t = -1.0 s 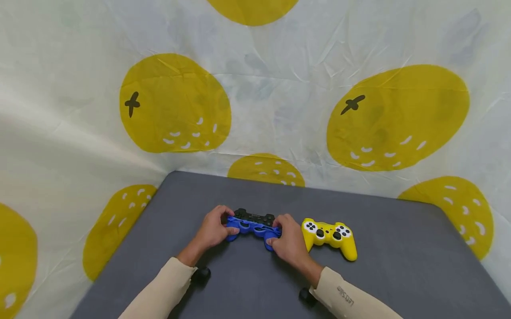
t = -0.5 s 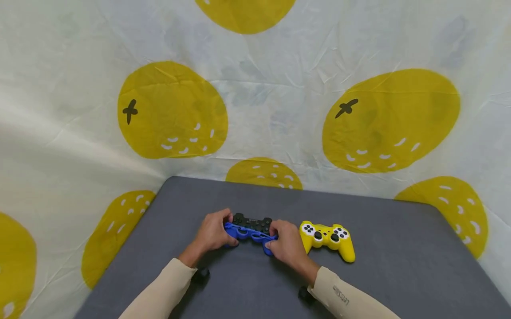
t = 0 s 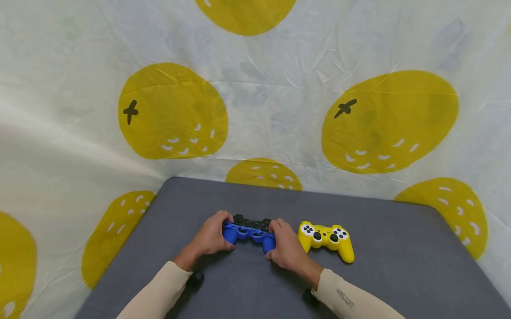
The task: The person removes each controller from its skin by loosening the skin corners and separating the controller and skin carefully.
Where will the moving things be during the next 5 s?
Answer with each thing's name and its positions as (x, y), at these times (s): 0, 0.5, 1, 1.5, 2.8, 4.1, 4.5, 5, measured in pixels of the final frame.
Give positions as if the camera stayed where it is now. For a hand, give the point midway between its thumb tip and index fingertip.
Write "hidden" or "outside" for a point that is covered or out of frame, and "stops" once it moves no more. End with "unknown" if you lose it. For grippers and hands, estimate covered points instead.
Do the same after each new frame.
right hand: (271, 248) (271, 240) (270, 241) (270, 243) (271, 242) (271, 235) stops

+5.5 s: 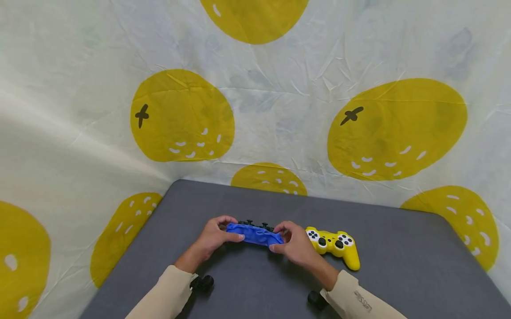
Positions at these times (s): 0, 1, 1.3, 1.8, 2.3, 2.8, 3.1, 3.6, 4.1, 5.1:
blue silicone controller skin: (255, 235) (255, 238) (255, 236) (254, 237) (254, 237) (253, 237) (252, 236) (252, 237) (251, 242) (252, 248)
left hand: (245, 232) (245, 234) (244, 234) (244, 236) (245, 234) (245, 234) (243, 232) (242, 234) (243, 238) (244, 247)
right hand: (276, 241) (276, 245) (276, 244) (276, 246) (276, 246) (275, 246) (274, 246) (274, 245) (273, 248) (277, 252)

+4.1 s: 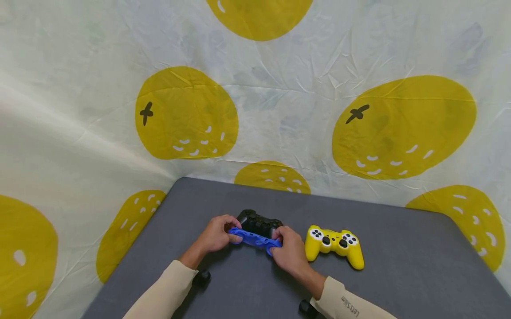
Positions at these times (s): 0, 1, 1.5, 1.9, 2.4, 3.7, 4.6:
blue silicone controller skin: (255, 240) (256, 247) (257, 246) (260, 241) (263, 236) (270, 246) (264, 250)
left hand: (246, 236) (248, 245) (249, 244) (250, 239) (251, 238) (261, 237) (260, 229)
right hand: (277, 246) (281, 250) (278, 253) (278, 248) (281, 241) (288, 231) (288, 240)

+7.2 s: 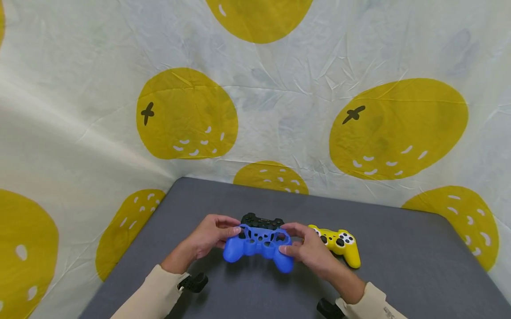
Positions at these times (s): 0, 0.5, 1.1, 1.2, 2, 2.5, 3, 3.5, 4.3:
blue silicone controller skin: (259, 244) (257, 246) (256, 248) (256, 249) (257, 254) stops
left hand: (246, 229) (244, 231) (245, 235) (244, 236) (244, 240) (244, 242) (244, 243) (244, 244) (244, 249)
right hand: (284, 240) (282, 243) (282, 248) (282, 249) (281, 254) (281, 256) stops

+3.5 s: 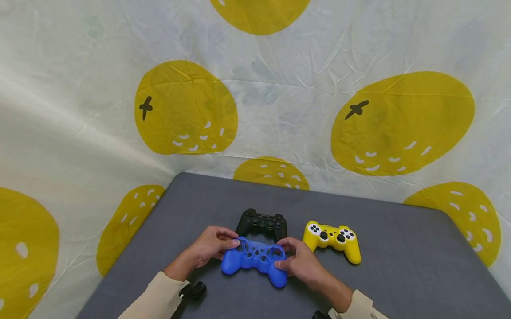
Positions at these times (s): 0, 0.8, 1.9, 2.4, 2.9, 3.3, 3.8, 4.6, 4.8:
blue silicone controller skin: (255, 257) (256, 255) (270, 272) stops
left hand: (244, 241) (244, 246) (264, 229) (279, 226) (295, 228) unknown
right hand: (280, 256) (281, 256) (283, 238) (292, 234) (304, 233) (315, 232) (330, 234) (351, 228) (357, 227)

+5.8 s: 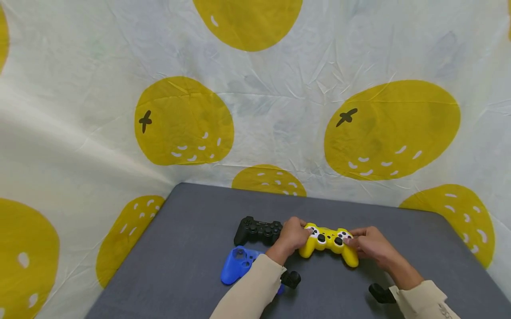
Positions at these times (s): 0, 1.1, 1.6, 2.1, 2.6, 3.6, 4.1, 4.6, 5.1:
white controller with yellow skin: (330, 239) (333, 228) (333, 228) (332, 224) (333, 223) (331, 224) (330, 219) (333, 222) (335, 225)
left hand: (316, 229) (318, 217) (318, 216) (317, 214) (318, 213) (317, 219) (317, 217) (324, 219) (324, 222)
right hand: (351, 239) (355, 227) (357, 223) (355, 219) (354, 218) (352, 221) stops

